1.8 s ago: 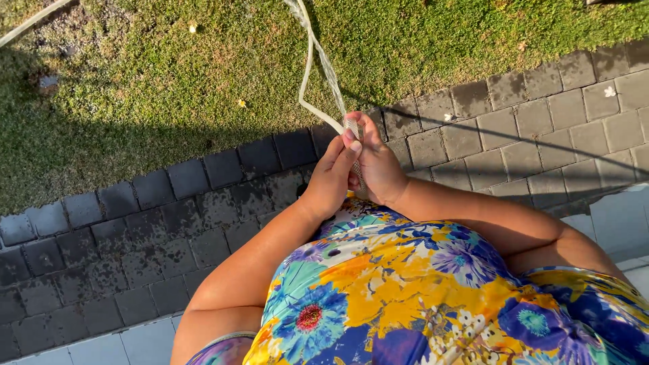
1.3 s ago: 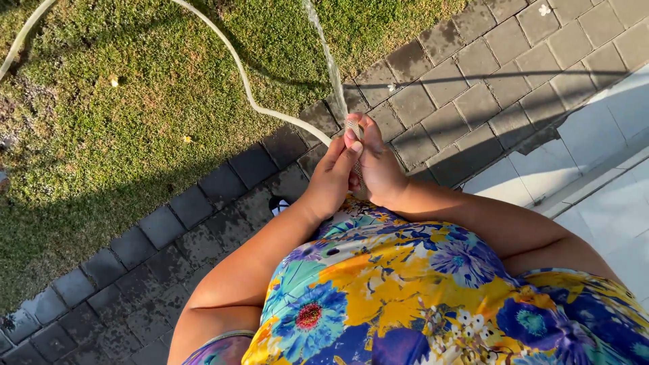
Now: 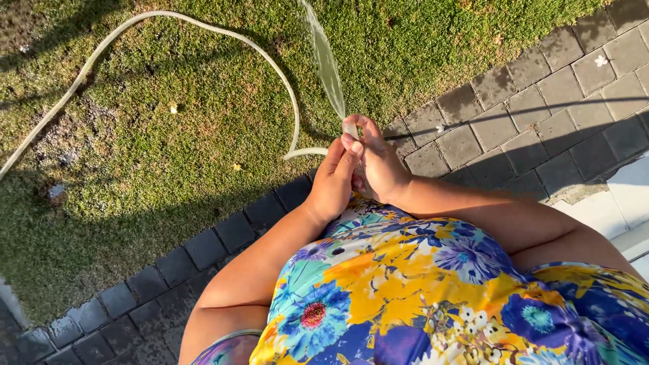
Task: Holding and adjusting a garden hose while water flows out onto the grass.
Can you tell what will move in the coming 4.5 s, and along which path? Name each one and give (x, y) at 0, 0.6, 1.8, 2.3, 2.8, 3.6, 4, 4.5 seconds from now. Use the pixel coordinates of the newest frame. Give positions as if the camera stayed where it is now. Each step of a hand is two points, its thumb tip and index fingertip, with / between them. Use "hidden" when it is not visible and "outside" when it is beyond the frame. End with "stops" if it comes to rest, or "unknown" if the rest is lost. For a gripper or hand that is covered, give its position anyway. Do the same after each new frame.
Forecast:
translucent white garden hose: (351, 132) (354, 69) outside (360, 16) (319, 36) (338, 7) (313, 29) (300, 41)
left hand: (356, 148)/(362, 148) (360, 84)/(367, 87) outside/(435, 2) (374, 31)/(370, 28) (335, 49)/(333, 44) (351, 25)/(353, 23) (329, 44)/(334, 42) (317, 54)/(319, 53)
right hand: (350, 135)/(347, 122) (355, 71)/(351, 62) outside (365, 15)/(351, 10) (322, 33)/(310, 31) (341, 5)/(329, 2) (316, 25)/(304, 25) (300, 36)/(290, 37)

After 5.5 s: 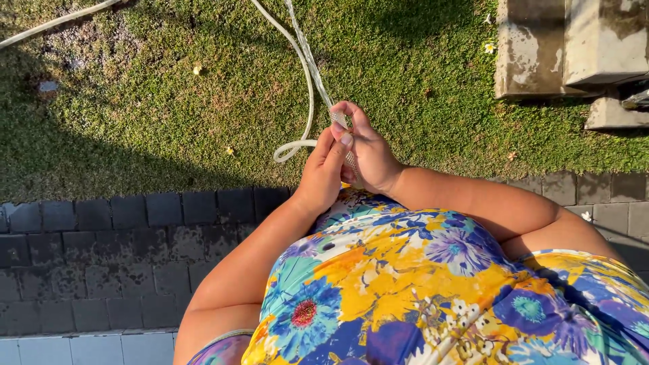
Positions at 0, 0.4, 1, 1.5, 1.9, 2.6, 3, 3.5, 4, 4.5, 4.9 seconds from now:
translucent white garden hose: (340, 121) (314, 127) (328, 124) (383, 123) (421, 128) (415, 123) (350, 113) (294, 110) (316, 94) (376, 91) (400, 97)
left hand: (346, 140)/(352, 133) (322, 145)/(332, 140) (336, 143)/(340, 128) (387, 143)/(392, 140) (426, 148)/(426, 143) (419, 143)/(420, 139) (356, 133)/(363, 128) (304, 128)/(312, 120) (324, 113)/(332, 110) (381, 108)/(385, 110) (402, 116)/(406, 115)
right hand: (340, 123)/(334, 113) (312, 131)/(308, 122) (327, 128)/(321, 119) (383, 133)/(380, 114) (422, 138)/(419, 118) (417, 130)/(411, 116) (351, 119)/(346, 106) (293, 113)/(287, 104) (317, 98)/(311, 89) (376, 94)/(372, 82) (401, 98)/(396, 88)

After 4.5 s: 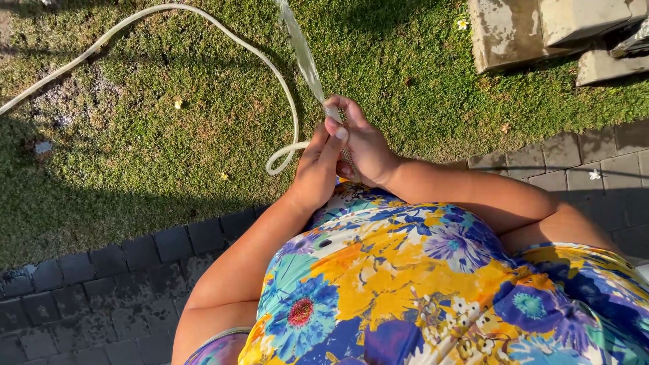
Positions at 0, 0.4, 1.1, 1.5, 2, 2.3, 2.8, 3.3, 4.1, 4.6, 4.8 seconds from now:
translucent white garden hose: (334, 115) (359, 115) (304, 127) (269, 139) (224, 154) (207, 157) (221, 148) (254, 127) (283, 118) (269, 129) (265, 134)
left hand: (341, 131)/(348, 129) (364, 133)/(370, 129) (316, 144)/(322, 138) (283, 152)/(289, 144) (242, 165)/(250, 156) (224, 168)/(229, 154) (235, 160)/(245, 150) (270, 141)/(280, 137) (296, 133)/(304, 124) (282, 142)/(287, 131) (278, 148)/(285, 138)
right hand: (332, 119)/(327, 106) (357, 119)/(353, 107) (305, 136)/(298, 121) (268, 146)/(260, 136) (221, 158)/(213, 152) (203, 162)/(197, 157) (216, 152)/(210, 146) (255, 131)/(247, 122) (283, 121)/(274, 112) (266, 132)/(258, 125) (262, 137)/(253, 130)

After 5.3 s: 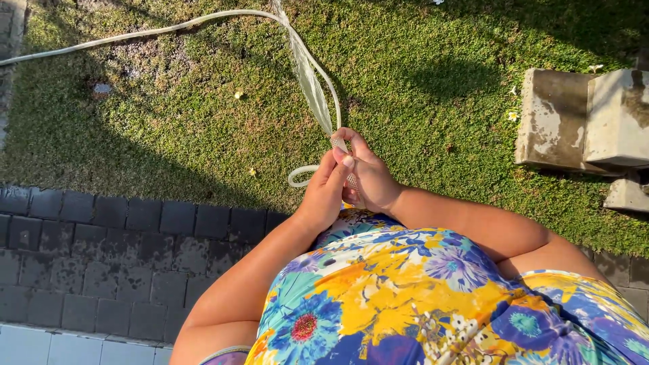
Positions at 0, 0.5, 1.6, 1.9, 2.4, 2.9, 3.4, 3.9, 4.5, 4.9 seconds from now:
translucent white garden hose: (340, 145) (345, 147) (351, 146) (350, 144) (339, 143) (298, 139) (283, 127) (314, 128) (373, 148) (413, 172)
left hand: (347, 160)/(352, 153) (352, 163)/(358, 159) (358, 163)/(363, 159) (357, 161)/(362, 156) (346, 160)/(352, 153) (306, 155)/(314, 148) (288, 143)/(299, 141) (314, 145)/(324, 143) (369, 165)/(377, 166) (408, 191)/(411, 194)
right hand: (342, 150)/(335, 139) (348, 149)/(339, 141) (354, 149)/(347, 139) (352, 147)/(344, 137) (339, 145)/(333, 138) (295, 140)/(291, 133) (279, 129)/(276, 121) (310, 129)/(311, 120) (371, 155)/(375, 141) (412, 179)/(415, 165)

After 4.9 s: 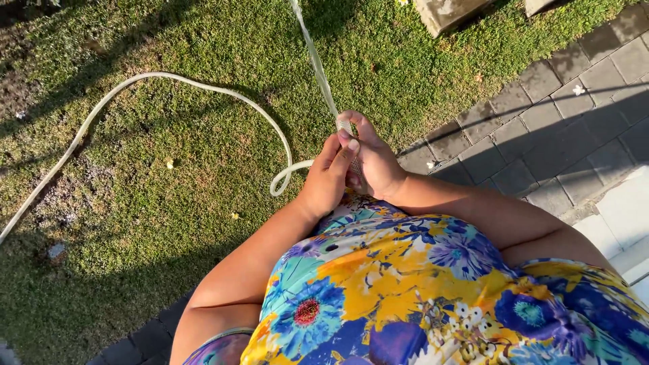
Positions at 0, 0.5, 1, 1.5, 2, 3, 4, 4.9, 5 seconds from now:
translucent white garden hose: (345, 127) (369, 129) (374, 129) (374, 126) (379, 126) (397, 138) (440, 156) (367, 218) (350, 234)
left hand: (353, 145)/(358, 144) (376, 146)/(380, 142) (382, 148)/(385, 140) (381, 145)/(384, 137) (386, 145)/(391, 146) (406, 156)/(408, 149) (447, 175)/(447, 165) (378, 232)/(382, 221) (360, 248)/(365, 237)
right hand: (347, 134)/(341, 120) (372, 133)/(363, 122) (377, 134)/(368, 122) (378, 130)/(369, 120) (385, 133)/(375, 119) (404, 143)/(394, 130) (448, 163)/(437, 146) (375, 232)/(363, 208) (355, 246)/(343, 227)

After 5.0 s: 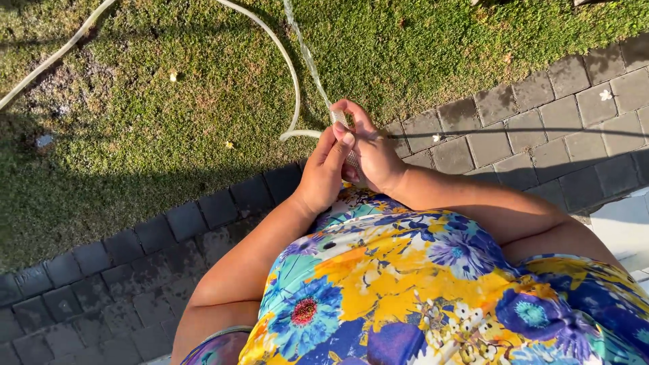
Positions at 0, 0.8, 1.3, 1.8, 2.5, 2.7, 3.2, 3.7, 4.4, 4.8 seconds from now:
translucent white garden hose: (340, 119) (302, 179) (364, 170) (382, 168) (347, 170) (353, 164) (385, 161) (394, 161) (362, 162) (362, 161)
left hand: (347, 137)/(354, 134) (310, 198)/(318, 186) (372, 192)/(378, 186) (389, 188)/(393, 176) (356, 186)/(361, 175) (361, 182)/(366, 170) (389, 181)/(394, 171) (397, 179)/(402, 172) (368, 179)/(374, 171) (370, 180)/(374, 171)
right hand: (343, 125)/(335, 108) (302, 189)/(298, 170) (367, 180)/(362, 161) (388, 179)/(379, 159) (351, 179)/(341, 164) (358, 173)/(348, 156) (390, 171)/(382, 154) (400, 171)/(392, 151) (367, 171)/(357, 153) (369, 172)/(358, 153)

